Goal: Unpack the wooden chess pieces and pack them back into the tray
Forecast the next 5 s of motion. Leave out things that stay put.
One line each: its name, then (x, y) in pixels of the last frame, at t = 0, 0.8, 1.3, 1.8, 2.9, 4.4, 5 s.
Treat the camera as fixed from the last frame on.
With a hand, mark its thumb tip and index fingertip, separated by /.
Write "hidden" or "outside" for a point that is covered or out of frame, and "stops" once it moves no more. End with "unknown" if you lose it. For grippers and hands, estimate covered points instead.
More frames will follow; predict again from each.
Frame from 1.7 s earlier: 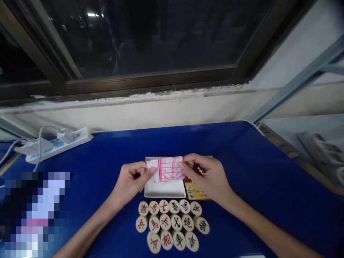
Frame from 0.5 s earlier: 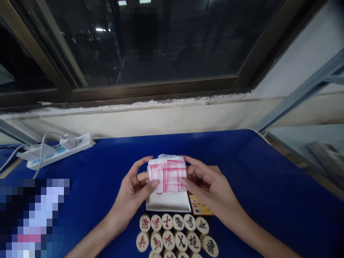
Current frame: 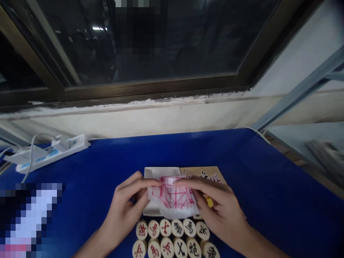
folded white chessboard sheet with red lines: (172, 195) (167, 187) (166, 194) (164, 192) (169, 181) (158, 191) (167, 190)
left hand: (149, 190)/(161, 183) (152, 182)/(153, 181) (153, 187)/(152, 192) (146, 180)/(145, 190) (144, 179)/(149, 173) (151, 179)/(149, 187) (153, 186)/(146, 185)
right hand: (192, 189)/(175, 185) (184, 187)/(172, 179) (180, 189)/(175, 184) (179, 186)/(185, 195) (183, 177)/(186, 183) (185, 181)/(183, 175) (183, 186)/(188, 200)

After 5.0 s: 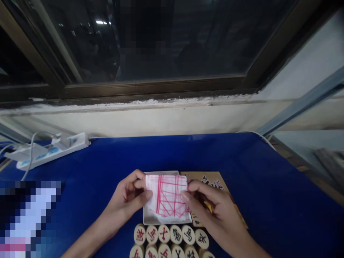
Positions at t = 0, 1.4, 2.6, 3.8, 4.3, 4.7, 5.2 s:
folded white chessboard sheet with red lines: (167, 196) (166, 197) (169, 196) (165, 182) (164, 189) stops
left hand: (152, 192)/(146, 190) (153, 190)/(147, 200) (151, 188)/(143, 202) (147, 181)/(150, 182) (150, 184)/(149, 171) (154, 191)/(155, 190) (147, 186)/(148, 189)
right hand: (183, 193)/(188, 207) (182, 191)/(190, 203) (183, 189)/(191, 201) (183, 186)/(180, 186) (179, 189)/(173, 186) (181, 188)/(174, 173) (178, 195)/(172, 170)

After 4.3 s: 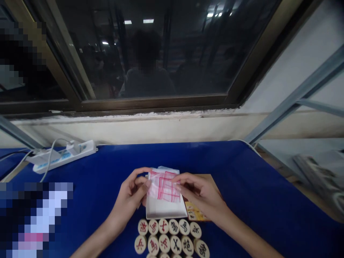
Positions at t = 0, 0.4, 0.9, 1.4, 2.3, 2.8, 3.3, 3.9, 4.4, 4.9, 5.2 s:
folded white chessboard sheet with red lines: (164, 185) (165, 185) (164, 185) (170, 182) (165, 191) (164, 188) (165, 186) (164, 193) stops
left hand: (153, 180)/(152, 171) (156, 185)/(157, 187) (150, 182)/(151, 186) (147, 178)/(147, 183) (156, 185)/(151, 194) (154, 183)/(151, 190) (155, 183)/(152, 189) (156, 182)/(152, 189) (159, 188)/(157, 191) (156, 185)/(155, 192) (154, 184)/(150, 194)
right hand: (176, 184)/(172, 184) (177, 184)/(173, 173) (175, 189)/(171, 171) (183, 187)/(172, 173) (178, 191)/(167, 178) (178, 187)/(174, 168) (178, 187)/(172, 173) (178, 192)/(169, 177) stops

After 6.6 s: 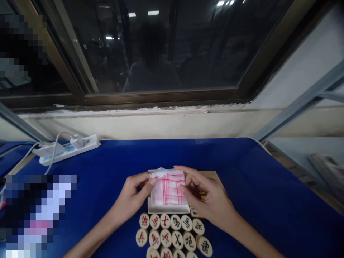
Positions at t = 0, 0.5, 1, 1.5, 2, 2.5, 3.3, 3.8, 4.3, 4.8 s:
left hand: (157, 180)/(156, 191) (155, 178)/(156, 189) (156, 179)/(154, 192) (160, 185)/(157, 191) (156, 178)/(150, 194) (161, 184)/(163, 180) (157, 182)/(153, 193) (149, 181)/(161, 188) (152, 178)/(154, 168) (153, 181)/(156, 181)
right hand: (182, 186)/(174, 170) (181, 187)/(172, 172) (181, 190)/(171, 174) (181, 189)/(170, 171) (181, 192)/(169, 175) (182, 185)/(173, 170) (180, 184)/(185, 190) (190, 181)/(183, 188) (179, 192)/(170, 187) (180, 187)/(171, 185)

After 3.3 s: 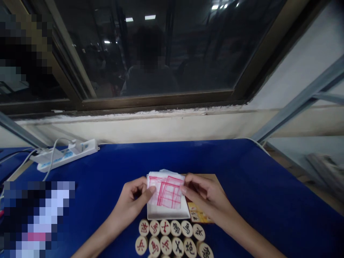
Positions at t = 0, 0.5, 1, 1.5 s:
folded white chessboard sheet with red lines: (166, 190) (163, 196) (162, 191) (162, 191)
left hand: (156, 187)/(152, 198) (147, 186)/(160, 192) (151, 183)/(153, 172) (152, 186)/(155, 186)
right hand: (179, 188)/(185, 194) (190, 186)/(183, 193) (179, 196)/(169, 192) (180, 191)/(170, 189)

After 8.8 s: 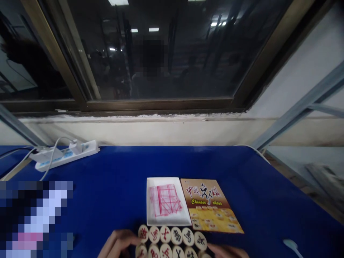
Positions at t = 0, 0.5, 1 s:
round wooden chess piece with red character: (141, 252) (143, 239) (146, 211)
round wooden chess piece with black character: (205, 256) (213, 244) (230, 216)

